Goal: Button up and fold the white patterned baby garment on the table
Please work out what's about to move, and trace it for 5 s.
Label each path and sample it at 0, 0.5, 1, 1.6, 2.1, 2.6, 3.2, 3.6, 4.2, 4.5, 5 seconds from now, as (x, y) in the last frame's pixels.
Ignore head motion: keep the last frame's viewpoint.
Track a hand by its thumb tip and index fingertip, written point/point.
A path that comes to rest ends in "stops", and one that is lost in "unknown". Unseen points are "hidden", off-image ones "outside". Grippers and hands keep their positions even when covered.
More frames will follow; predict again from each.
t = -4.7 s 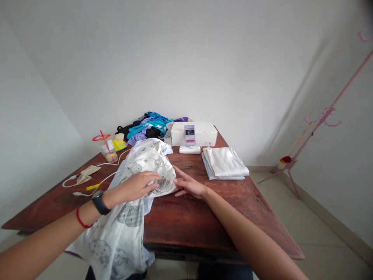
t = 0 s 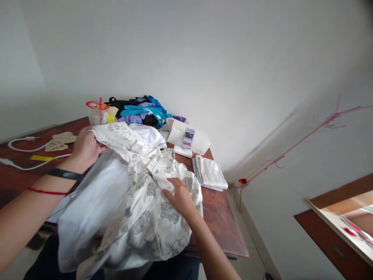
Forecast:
white patterned baby garment: (146, 194) (145, 203) (148, 212) (157, 209) (155, 230) (156, 225) (151, 222) (150, 215) (148, 215) (149, 216) (158, 206)
left hand: (106, 130)/(108, 127) (106, 159)/(96, 149) (104, 180)/(101, 165) (131, 224)/(127, 197) (124, 221)/(117, 208) (120, 223)/(103, 231) (100, 211)/(94, 203) (134, 167)/(133, 160) (130, 164)/(129, 164) (142, 162)/(143, 159) (166, 159)/(168, 150)
right hand: (165, 190)/(166, 180) (198, 184)/(197, 188) unknown

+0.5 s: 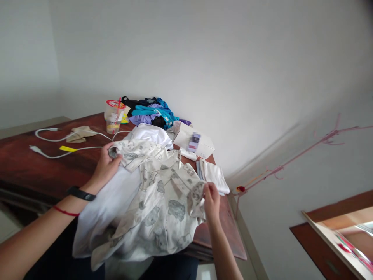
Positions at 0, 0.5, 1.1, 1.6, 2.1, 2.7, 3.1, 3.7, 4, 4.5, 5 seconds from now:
white patterned baby garment: (156, 198) (160, 206) (167, 205) (166, 223) (167, 219) (161, 215) (160, 210) (157, 210) (159, 210) (165, 203) (165, 203)
left hand: (122, 154)/(113, 144) (124, 173)/(120, 159) (145, 215)/(139, 191) (141, 211)/(133, 200) (139, 212)/(121, 219) (119, 201)/(112, 193) (149, 163)/(147, 157) (143, 161)/(141, 161) (154, 160)/(154, 157) (174, 159)/(176, 151) (170, 158)/(173, 150)

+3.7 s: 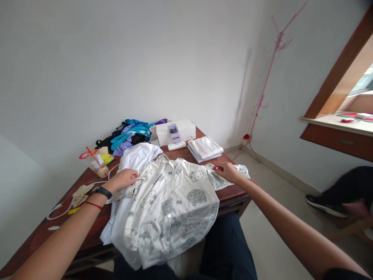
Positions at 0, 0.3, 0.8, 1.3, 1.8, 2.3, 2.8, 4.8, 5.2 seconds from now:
white patterned baby garment: (170, 205) (170, 204) (177, 195) stops
left hand: (138, 179)/(138, 180) (144, 173)/(145, 170) (164, 160)/(162, 152) (162, 161)/(160, 153) (160, 161)/(157, 152) (159, 163)/(159, 154) (159, 161)/(159, 161) (150, 159)/(156, 152) (162, 163)/(162, 160)
right hand: (216, 169)/(213, 171) (199, 164)/(195, 165) (183, 155)/(180, 156) (181, 159)/(181, 161) (182, 161)/(181, 161) (182, 161)/(182, 161) (181, 162)/(184, 163) unknown

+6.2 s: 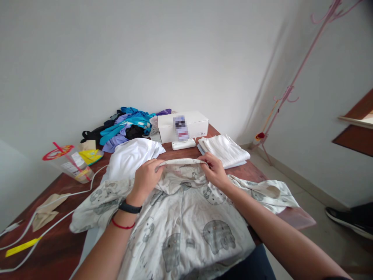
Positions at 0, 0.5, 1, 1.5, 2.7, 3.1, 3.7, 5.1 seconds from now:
left hand: (164, 166)/(167, 164) (152, 167)/(160, 160) (165, 170)/(166, 165) (172, 166)/(168, 157) (178, 169)/(170, 177) (182, 173)/(184, 169) (181, 174)/(187, 167) (186, 178)/(185, 174)
right hand: (203, 164)/(197, 163) (205, 159)/(203, 155) (206, 169)/(199, 161) (200, 160)/(199, 156) (195, 167)/(193, 157) (190, 173)/(188, 173) (189, 179)/(186, 176) (188, 179)/(185, 177)

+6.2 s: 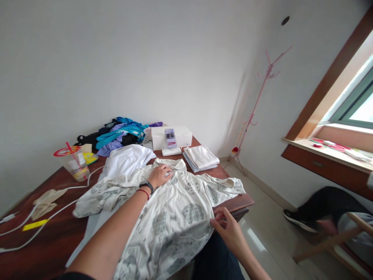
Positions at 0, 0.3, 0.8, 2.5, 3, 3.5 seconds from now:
white patterned baby garment: (168, 214) (169, 216) (169, 220) (168, 214) (170, 216) (164, 223)
left hand: (171, 174)/(172, 173) (171, 174)/(172, 173) (172, 174)/(172, 172) (173, 175)/(171, 172) (176, 178)/(177, 170) (197, 188)/(196, 179)
right hand: (211, 219)/(213, 215) (212, 219)/(215, 218) (219, 244)/(219, 233) (294, 155)/(296, 157) unknown

